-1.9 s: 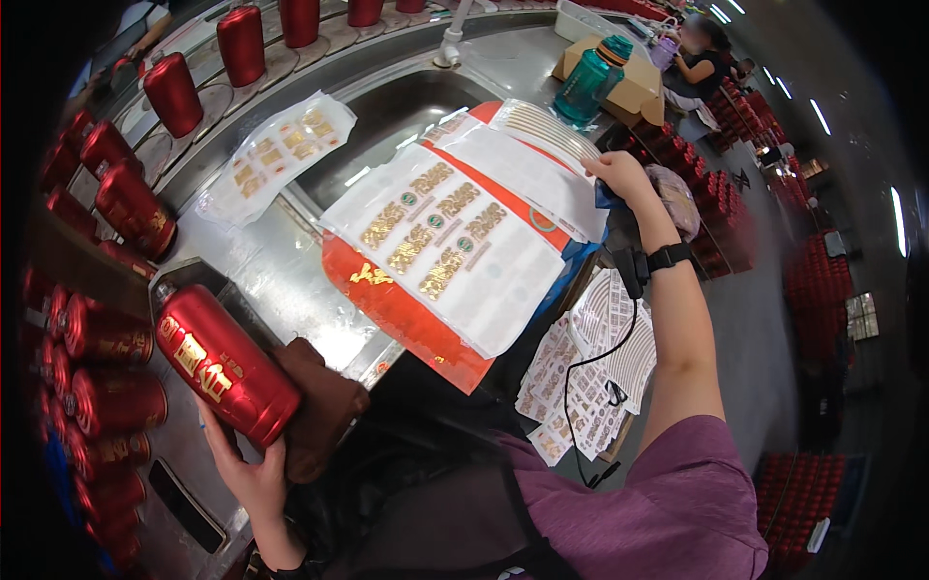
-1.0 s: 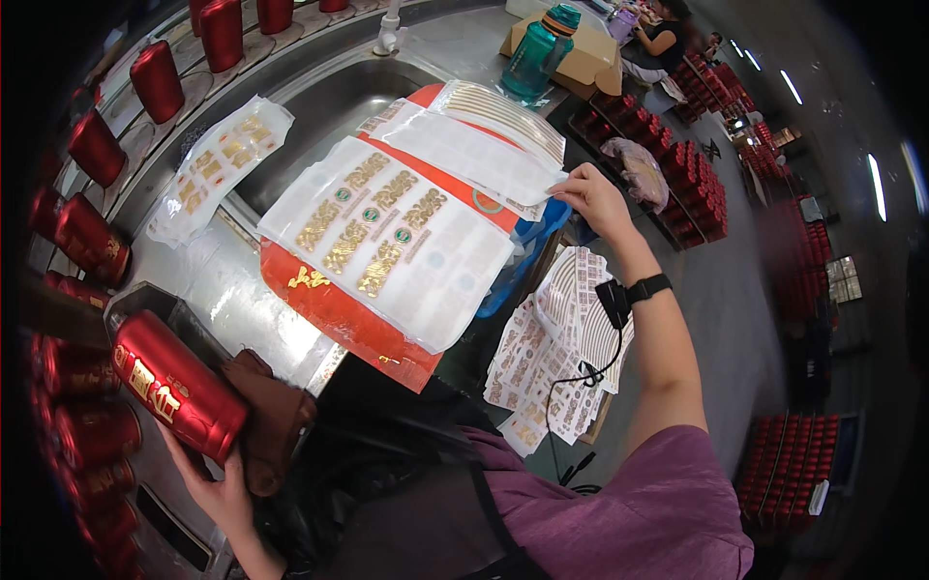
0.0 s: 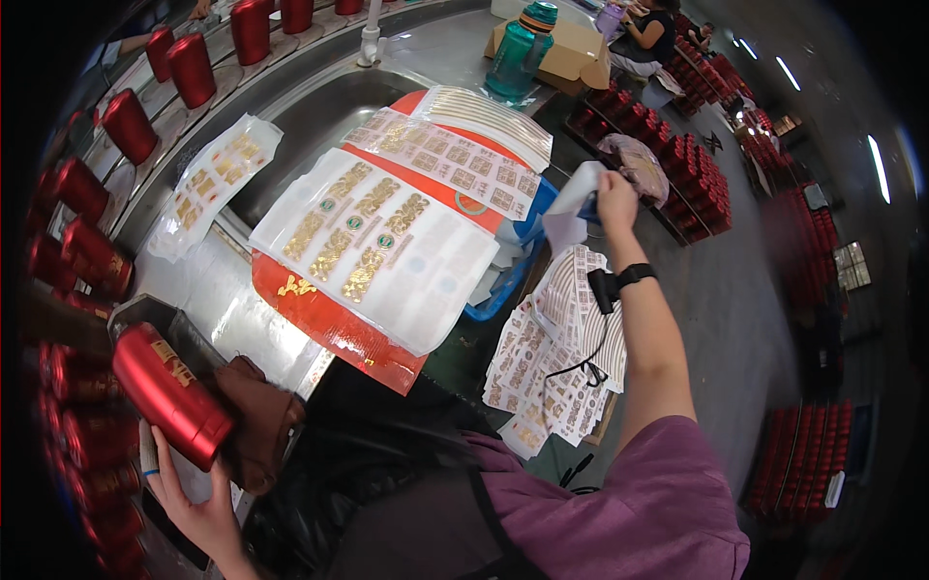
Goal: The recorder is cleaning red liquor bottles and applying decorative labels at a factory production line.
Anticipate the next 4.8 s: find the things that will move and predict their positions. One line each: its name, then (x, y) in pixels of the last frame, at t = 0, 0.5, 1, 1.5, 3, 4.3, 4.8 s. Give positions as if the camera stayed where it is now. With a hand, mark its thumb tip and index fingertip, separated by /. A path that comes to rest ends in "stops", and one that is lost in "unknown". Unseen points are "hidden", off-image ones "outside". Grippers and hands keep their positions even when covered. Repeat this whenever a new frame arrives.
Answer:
red liquor bottle: (171, 393) (178, 389) (187, 379) (171, 394) (187, 381) stops
blue squeegee card: (591, 207) (550, 219) (484, 219) (208, 350) (258, 188) (258, 373) (256, 369)
gold square-character decal: hidden hidden hidden (181, 397) (218, 234) (173, 367) (174, 365)
left hand: (204, 461)/(151, 426) (221, 435)/(151, 408) (253, 425)/(155, 400) (217, 424)/(140, 381) (172, 400)/(157, 369) (161, 376)/(142, 350) (150, 369)/(145, 346)
right hand: (600, 173)/(602, 174) (532, 186)/(532, 194) (435, 169)/(422, 158) (171, 370)/(171, 359) (208, 208)/(212, 201) (189, 375)/(178, 320) (185, 368)/(179, 319)

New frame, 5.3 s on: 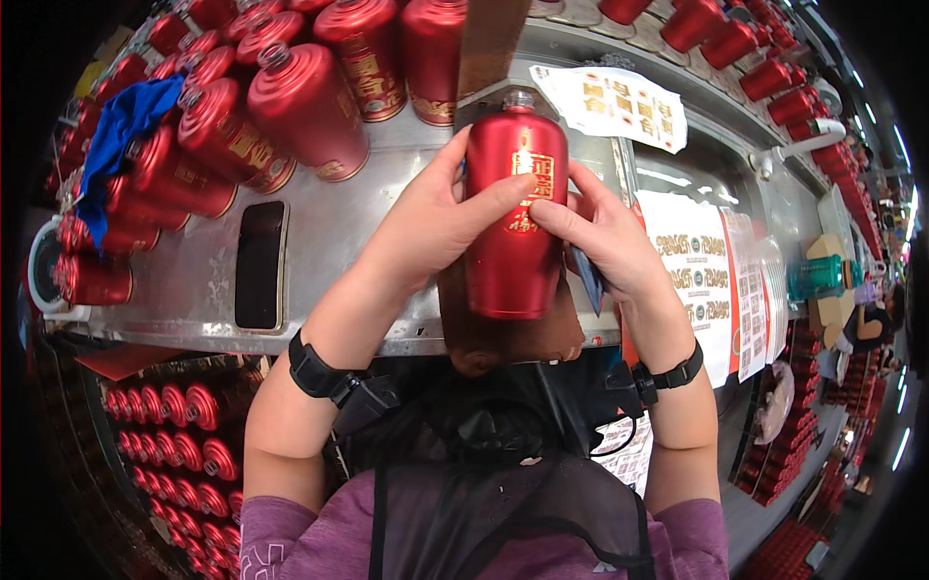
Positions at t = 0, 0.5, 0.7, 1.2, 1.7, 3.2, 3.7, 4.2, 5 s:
blue squeegee card: (586, 275) (588, 271) (588, 272) (566, 287) (555, 287) (576, 284) (569, 281) (598, 245) (562, 290)
left hand: (525, 175)/(507, 130) (533, 160)/(519, 142) (529, 156)/(516, 138) (525, 204)/(504, 143) (521, 205)/(503, 146) (535, 172)/(510, 145) (531, 197)/(505, 142) (535, 199)/(508, 145) (539, 201)/(507, 149)
right hand: (534, 206)/(535, 159) (541, 198)/(539, 160) (548, 189)/(542, 162) (573, 275)/(573, 237) (552, 274)/(561, 247) (560, 207)/(557, 196) (525, 228)/(543, 171) (619, 194)/(585, 184) (553, 284)/(566, 249)

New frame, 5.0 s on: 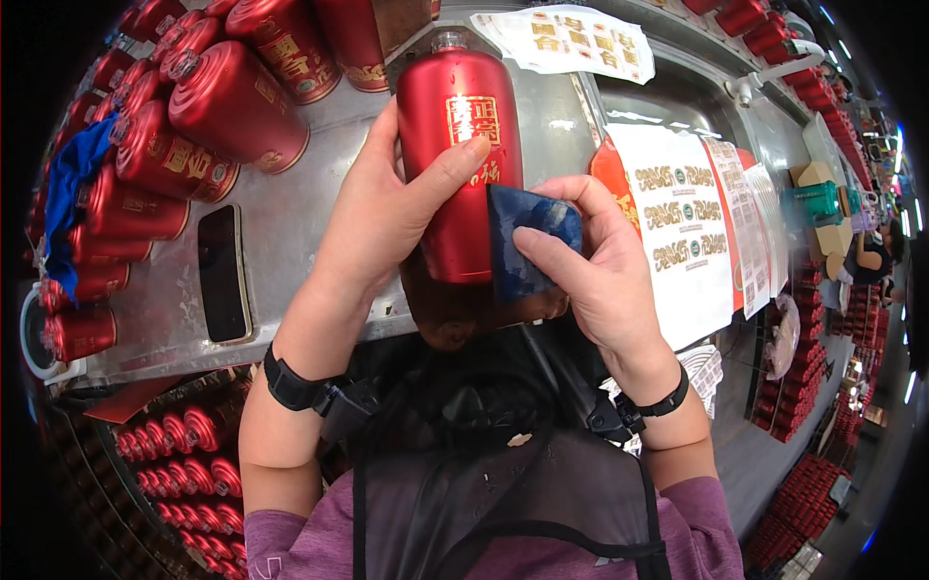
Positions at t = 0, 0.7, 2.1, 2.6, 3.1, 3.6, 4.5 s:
blue squeegee card: (531, 242) (534, 240) (551, 241) (498, 123) (508, 47) (540, 183) (536, 242)
gold square-character decal: (473, 135) (475, 134) (474, 147) (475, 154) (476, 145) (475, 144) (485, 137)
left hand: (487, 146)/(448, 99) (482, 146)/(443, 96) (486, 136)/(444, 95) (496, 230)/(395, 112) (492, 252)/(394, 124) (499, 298)/(390, 138) (486, 292)/(397, 138)
right hand: (520, 237)/(530, 196) (523, 235)/(534, 195) (544, 233)/(551, 195) (504, 120)/(502, 84) (501, 89)/(485, 58) (529, 185)/(531, 152) (525, 234)/(541, 208)

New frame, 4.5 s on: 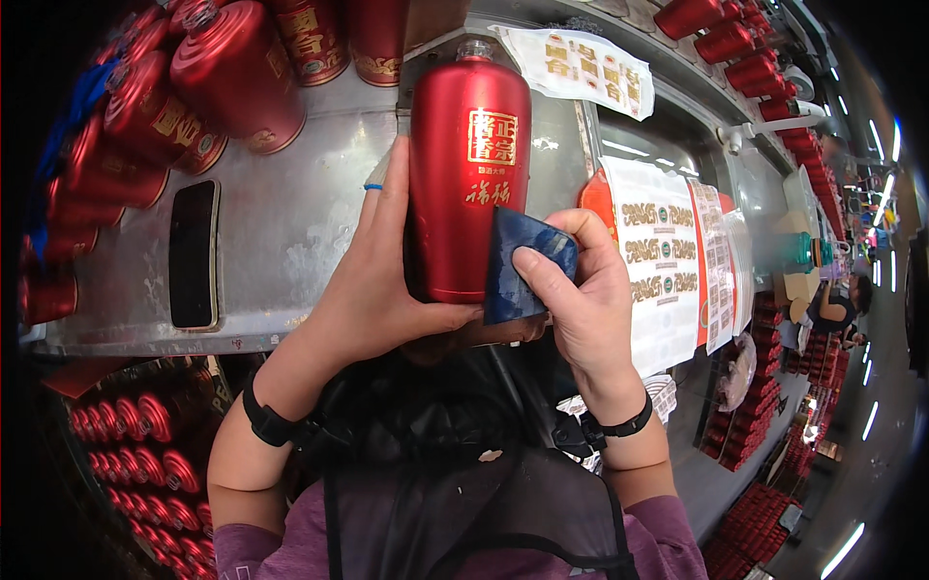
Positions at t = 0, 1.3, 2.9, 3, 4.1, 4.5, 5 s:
red liquor bottle: (467, 177) (465, 176) (427, 172) (428, 172) (483, 179) (468, 176) (465, 178)
blue squeegee card: (527, 265) (526, 262) (684, 323) (682, 319) (700, 434) (710, 342) (688, 185)
gold band decal with green emblem: (668, 287) (668, 287) (663, 289) (662, 287) (703, 373) (647, 319) (692, 252)
left hand: (467, 308)/(401, 138) (463, 302)/(395, 137) (434, 285)/(365, 151) (436, 287)/(365, 152) (455, 342)/(440, 216) (442, 286)/(452, 153) (447, 297)/(404, 163)
right hand: (518, 257)/(535, 232) (512, 255)/(534, 227) (683, 287)/(685, 297) (681, 279)/(687, 287) (705, 390)/(713, 383) (683, 273)/(678, 243) (684, 167)/(688, 166)

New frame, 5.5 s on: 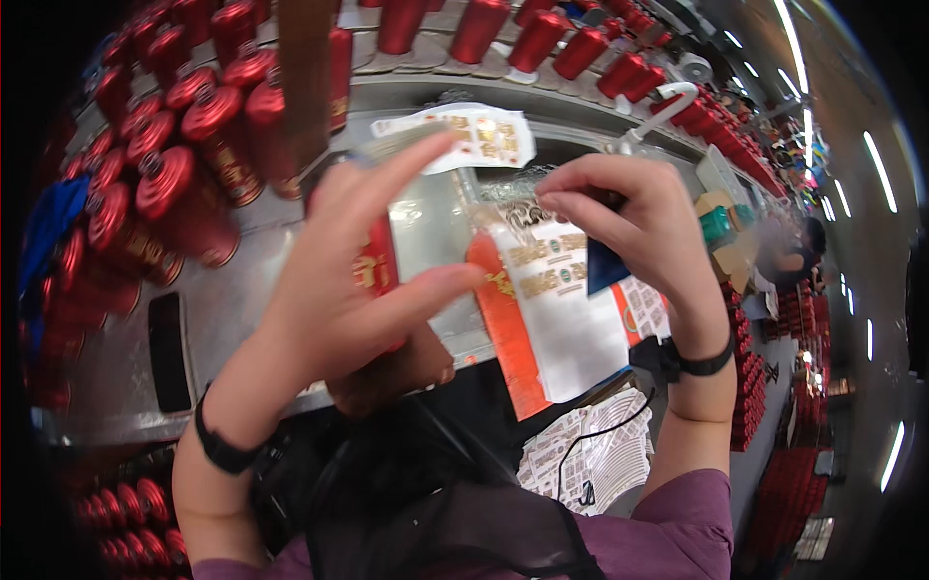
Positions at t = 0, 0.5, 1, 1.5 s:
blue squeegee card: (607, 264) (504, 368) (477, 353) (472, 350)
gold band decal with green emblem: (515, 225) (386, 337) (375, 319) (375, 316)
left hand: (435, 260)/(441, 162) (335, 353)/(331, 349) (327, 318)/(326, 319) (328, 314)/(329, 315)
right hand: (555, 202)/(553, 190) (467, 316)/(459, 303) (446, 299)/(442, 294) (441, 295)/(437, 291)

